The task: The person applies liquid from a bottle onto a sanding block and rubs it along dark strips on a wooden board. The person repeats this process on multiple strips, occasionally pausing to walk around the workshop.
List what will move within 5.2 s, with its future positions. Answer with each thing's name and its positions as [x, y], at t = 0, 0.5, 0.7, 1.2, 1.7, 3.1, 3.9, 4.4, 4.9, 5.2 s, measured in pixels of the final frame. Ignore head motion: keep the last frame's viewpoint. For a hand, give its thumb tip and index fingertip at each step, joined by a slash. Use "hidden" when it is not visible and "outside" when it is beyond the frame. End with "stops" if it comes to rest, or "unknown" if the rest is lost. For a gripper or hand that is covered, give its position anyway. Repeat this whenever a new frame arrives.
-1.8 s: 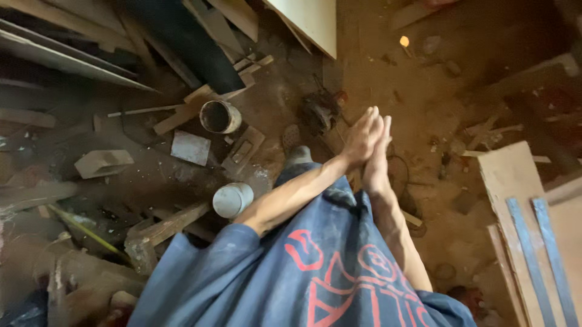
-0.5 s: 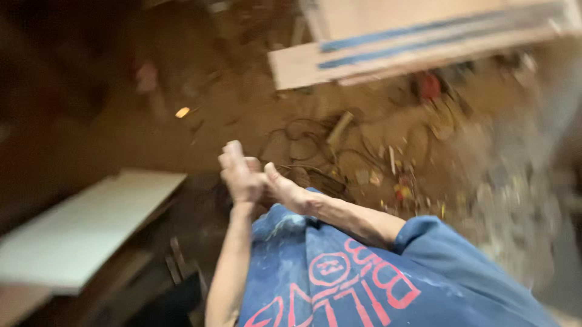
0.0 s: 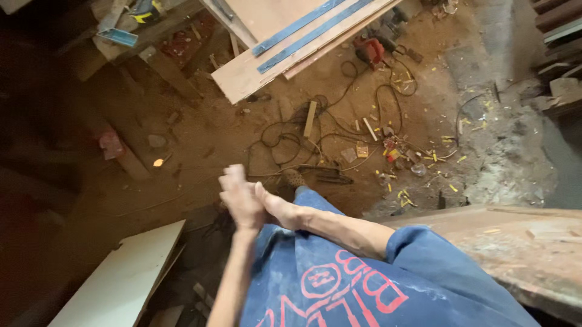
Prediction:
narrow wooden board with two dark strips: [298, 38] [298, 38] [298, 38] [298, 38] outside outside outside stops
left hand: [244, 179]/[231, 164] [232, 193]/[217, 178] [220, 189]/[206, 185] [238, 91]/[223, 79] [251, 44]/[245, 41] [243, 43]/[245, 40] [210, 8]/[214, 8] [242, 34]/[248, 7] [258, 30]/[270, 33] [278, 39]/[280, 37]
right hand: [261, 183]/[239, 189] [248, 194]/[225, 210] [246, 186]/[237, 186] [292, 97]/[291, 93] [301, 79]/[312, 75] [269, 69]/[286, 66] [244, 45]/[259, 42] [248, 20]/[233, 20] [288, 24]/[285, 23] [306, 49]/[305, 50]

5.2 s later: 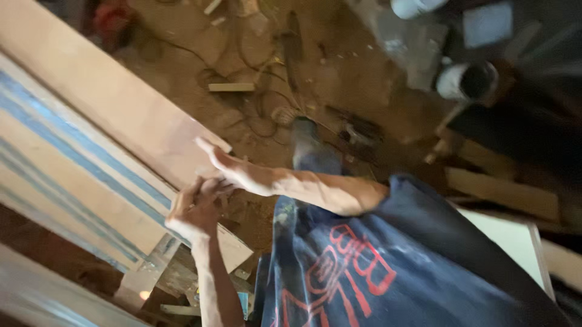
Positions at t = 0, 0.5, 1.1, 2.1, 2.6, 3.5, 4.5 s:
left hand: [205, 177]/[200, 176] [210, 123]/[207, 117] [246, 61]/[234, 57] outside outside outside outside
right hand: [218, 148]/[202, 139] [233, 149]/[219, 97] [251, 76]/[248, 28] outside outside outside outside

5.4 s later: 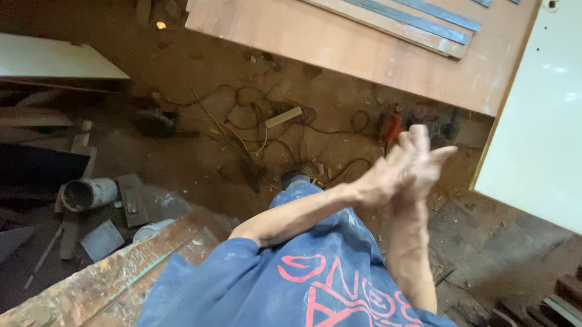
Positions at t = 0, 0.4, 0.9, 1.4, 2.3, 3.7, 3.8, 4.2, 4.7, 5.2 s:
left hand: [417, 177]/[418, 146] [410, 177]/[417, 146] [395, 185]/[401, 184] [378, 179]/[379, 172] [389, 176]/[394, 169] [503, 326]/[508, 301] [508, 326]/[511, 297] outside/[551, 311] outside outside
right hand: [456, 153]/[425, 126] [442, 143]/[426, 122] [438, 164]/[430, 150] [404, 173]/[406, 169] [408, 187]/[411, 184] [501, 305]/[492, 297] [509, 307]/[500, 297] outside/[540, 320] outside outside

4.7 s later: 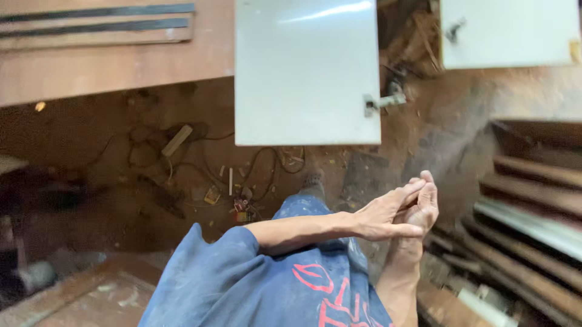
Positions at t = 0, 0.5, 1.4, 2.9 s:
left hand: [417, 233]/[419, 180] [396, 172]/[365, 122] [391, 141]/[385, 133] [213, 243]/[205, 245]
right hand: [420, 182]/[416, 173] [371, 115]/[361, 110] [407, 101]/[396, 105] [176, 195]/[181, 199]

